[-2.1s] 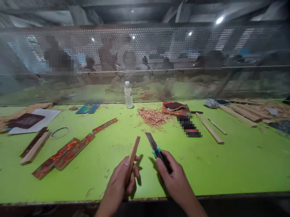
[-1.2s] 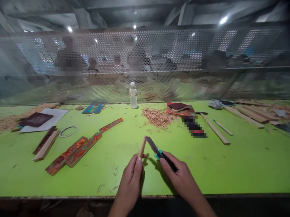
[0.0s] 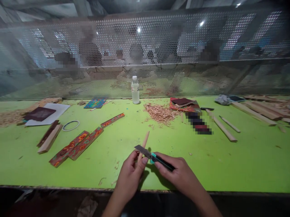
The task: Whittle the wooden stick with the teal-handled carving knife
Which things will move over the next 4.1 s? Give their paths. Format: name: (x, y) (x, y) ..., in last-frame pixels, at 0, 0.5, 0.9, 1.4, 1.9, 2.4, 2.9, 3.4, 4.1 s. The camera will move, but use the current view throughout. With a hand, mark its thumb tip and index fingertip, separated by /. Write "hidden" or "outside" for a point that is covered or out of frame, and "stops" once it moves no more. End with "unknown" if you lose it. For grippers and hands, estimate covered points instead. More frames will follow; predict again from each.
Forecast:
teal and black carving knife: (154, 157) (157, 153) (150, 161) (167, 147) (155, 154) (152, 161) (162, 147) (153, 160) (162, 147)
right hand: (156, 163)/(151, 157) (158, 159)/(153, 152) (154, 167)/(148, 159) (167, 153)/(165, 143) (160, 160)/(155, 151) (155, 168)/(152, 156) (164, 156)/(163, 146) (157, 168)/(153, 156) (164, 155)/(162, 146)

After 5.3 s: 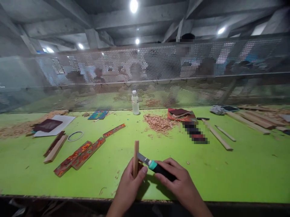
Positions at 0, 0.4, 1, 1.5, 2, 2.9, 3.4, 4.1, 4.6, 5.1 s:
flat wooden stick: (136, 160) (141, 162) (141, 161) (140, 161) (141, 162) (139, 161) (141, 161) stops
teal and black carving knife: (153, 165) (149, 171) (150, 166) (152, 163) (148, 172) (151, 166) (149, 170) (149, 167) (151, 164) (164, 153)
left hand: (146, 166)/(145, 162) (152, 174)/(150, 165) (151, 168)/(149, 171) (151, 167)/(148, 167) (152, 174)/(150, 163) (148, 167)/(147, 166) (151, 171)/(148, 165) (151, 169)/(149, 168) (151, 166)/(146, 173) (149, 163)/(148, 173)
right hand: (156, 174)/(153, 163) (153, 179)/(148, 168) (154, 173)/(151, 163) (156, 171)/(153, 161) (153, 181)/(148, 168) (154, 174)/(152, 167) (152, 179)/(150, 170) (153, 175)/(152, 166) (154, 172)/(153, 165) (167, 159)/(166, 154)

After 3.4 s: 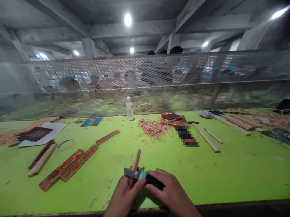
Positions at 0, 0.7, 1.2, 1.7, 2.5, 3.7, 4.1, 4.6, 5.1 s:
teal and black carving knife: (143, 177) (143, 173) (145, 171) (157, 158) (147, 172) (147, 173) (148, 170) (148, 167) (154, 159)
left hand: (144, 178)/(142, 172) (144, 175)/(143, 175) (144, 172)/(139, 180) (142, 169)/(142, 180) (145, 173)/(143, 180) (146, 175)/(143, 181) (146, 173)/(143, 182) (146, 170)/(139, 183) (139, 168)/(138, 180)
right hand: (146, 186)/(143, 176) (147, 182)/(146, 172) (147, 179)/(147, 171) (160, 164)/(159, 159) (149, 180)/(147, 172) (150, 182)/(147, 173) (151, 179)/(150, 170) (150, 177)/(150, 167) (155, 169)/(155, 163)

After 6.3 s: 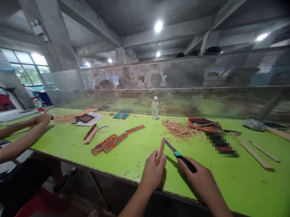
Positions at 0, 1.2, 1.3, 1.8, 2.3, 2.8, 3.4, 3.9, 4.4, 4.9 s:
flat wooden stick: hidden (161, 157) (161, 156) (160, 158) (159, 158) (156, 160) (158, 162) (158, 161) (159, 161) (164, 165)
teal and black carving knife: (178, 154) (181, 155) (180, 155) (181, 156) (176, 136) (173, 141) (176, 143) (169, 155) (168, 157) (170, 147)
right hand: (179, 160)/(178, 160) (182, 160)/(180, 162) (181, 161)/(180, 161) (181, 162)/(180, 162) (173, 143)/(180, 146) (170, 145)/(174, 150) (172, 147)/(178, 152) (174, 159)/(174, 158) (174, 158)/(174, 158) (173, 152)/(173, 152)

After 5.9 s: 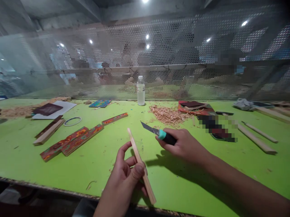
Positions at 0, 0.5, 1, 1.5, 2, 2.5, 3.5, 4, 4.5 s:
flat wooden stick: (141, 165) (154, 172) (154, 164) (153, 164) (155, 166) (155, 165) (157, 160) (158, 161) (156, 168)
teal and black carving knife: (162, 134) (162, 133) (172, 123) (172, 121) (172, 124) (171, 124) (181, 118) (173, 125) (163, 140)
left hand: (145, 159)/(135, 144) (158, 172)/(158, 166) (158, 170)/(153, 184) (162, 176)/(159, 175) (157, 174)/(152, 190) (158, 173)/(153, 188) (160, 175)/(159, 178) (160, 178)/(159, 176) (156, 164)/(152, 153)
right hand: (159, 142)/(164, 145) (151, 142)/(157, 148) (158, 128)/(170, 143) (159, 126)/(170, 141) (157, 130)/(171, 145) (158, 129)/(171, 144) (168, 123)/(174, 138) (158, 135)/(168, 146) (152, 153)/(162, 155)

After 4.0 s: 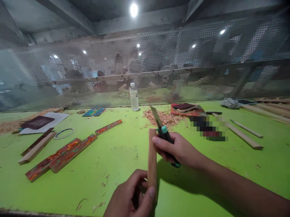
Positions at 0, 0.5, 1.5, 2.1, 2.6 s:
flat wooden stick: (152, 169) (150, 177) (123, 159) (125, 157) (126, 157)
teal and black carving knife: (163, 130) (155, 146) (156, 147) (160, 153) (159, 153)
left hand: (155, 187)/(155, 184) (149, 173)/(146, 160) (136, 145)/(136, 147) (138, 149)/(138, 157) (138, 146)/(137, 151)
right hand: (149, 142)/(161, 152) (144, 161)/(156, 162) (155, 155)/(150, 150) (159, 162)/(146, 151) (157, 162)/(149, 155)

